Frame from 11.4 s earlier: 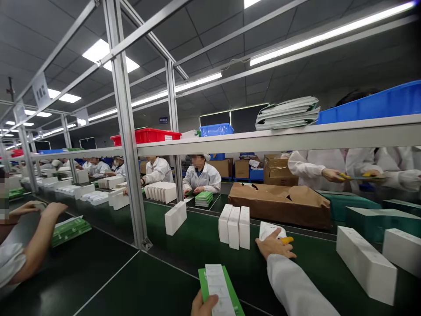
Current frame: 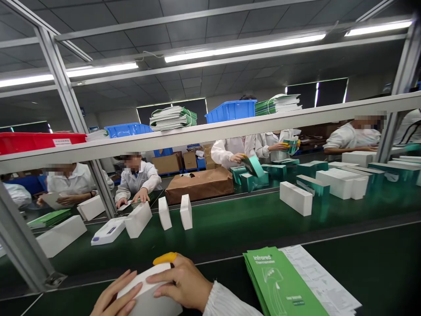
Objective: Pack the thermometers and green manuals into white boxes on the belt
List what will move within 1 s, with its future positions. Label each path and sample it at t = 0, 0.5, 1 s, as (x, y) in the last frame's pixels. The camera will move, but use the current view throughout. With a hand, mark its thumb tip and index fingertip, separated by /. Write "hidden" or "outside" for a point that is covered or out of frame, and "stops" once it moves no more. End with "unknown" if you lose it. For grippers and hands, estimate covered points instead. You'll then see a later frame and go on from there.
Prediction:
white box: (151, 294) (200, 236) (223, 209)

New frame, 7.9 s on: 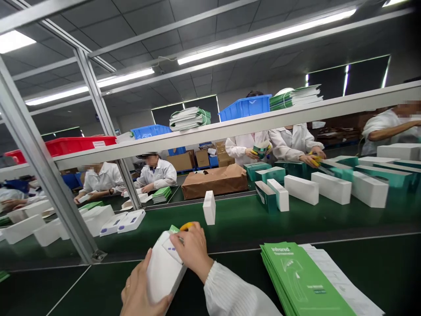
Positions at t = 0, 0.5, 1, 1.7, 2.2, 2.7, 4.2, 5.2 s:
white box: (163, 274) (163, 274) (156, 277) (155, 287) (165, 279) (172, 275) (245, 200) (245, 200)
white thermometer in tray: (173, 247) (162, 258) (171, 264) hidden hidden hidden hidden hidden
green manual with white leaflet: hidden hidden hidden hidden hidden hidden (301, 271) (242, 250)
left hand: (162, 289)/(147, 253) (149, 265)/(127, 260) unknown
right hand: (176, 233)/(175, 237) (183, 238)/(173, 237) (182, 250)/(177, 240) (177, 265)/(172, 254) (177, 267)/(171, 258) (175, 276)/(170, 261) (333, 265)/(344, 269) (237, 234)/(243, 235)

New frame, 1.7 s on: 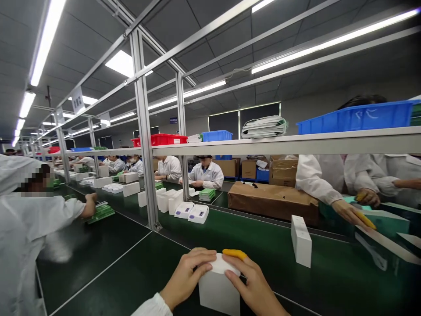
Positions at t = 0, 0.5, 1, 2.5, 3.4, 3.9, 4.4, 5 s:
white box: (220, 284) (227, 282) (231, 281) (347, 243) stops
green manual with white leaflet: hidden hidden hidden outside (314, 306) (256, 281) (225, 268) hidden
white thermometer in tray: (199, 213) (199, 213) (199, 213) (199, 213) (199, 213) (255, 225) (260, 228) (224, 271)
left hand: (212, 265)/(218, 258) (207, 269)/(215, 260) (203, 275)/(213, 259) outside (308, 292)/(291, 272) unknown
right hand: (227, 271)/(221, 257) (228, 274)/(222, 261) (224, 282)/(220, 263) outside (310, 279)/(317, 285) (252, 230)/(263, 223) (255, 235)/(279, 231) (240, 249)/(251, 242)

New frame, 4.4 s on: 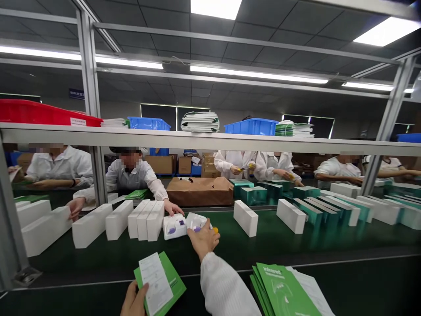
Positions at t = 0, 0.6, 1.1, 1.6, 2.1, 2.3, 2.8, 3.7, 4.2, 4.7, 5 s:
white thermometer in tray: (197, 223) (159, 297) (175, 301) (176, 279) (173, 284) (172, 285) (167, 288) (171, 289) stops
left hand: (150, 276)/(144, 276) (146, 291)/(152, 282) (161, 301)/(160, 305) (141, 280)/(160, 277) (143, 278)/(159, 279) (142, 279)/(160, 278) (135, 282)/(151, 289) (144, 282)/(156, 291) (144, 281)/(154, 294) (143, 281)/(154, 289) (143, 280)/(154, 288)
right hand: (191, 230)/(211, 220) (178, 255)/(188, 241) (181, 268)/(172, 294) (188, 259)/(180, 268) (188, 257)/(183, 265) (186, 262)/(180, 269) (181, 258)/(169, 276) (183, 259)/(173, 273) stops

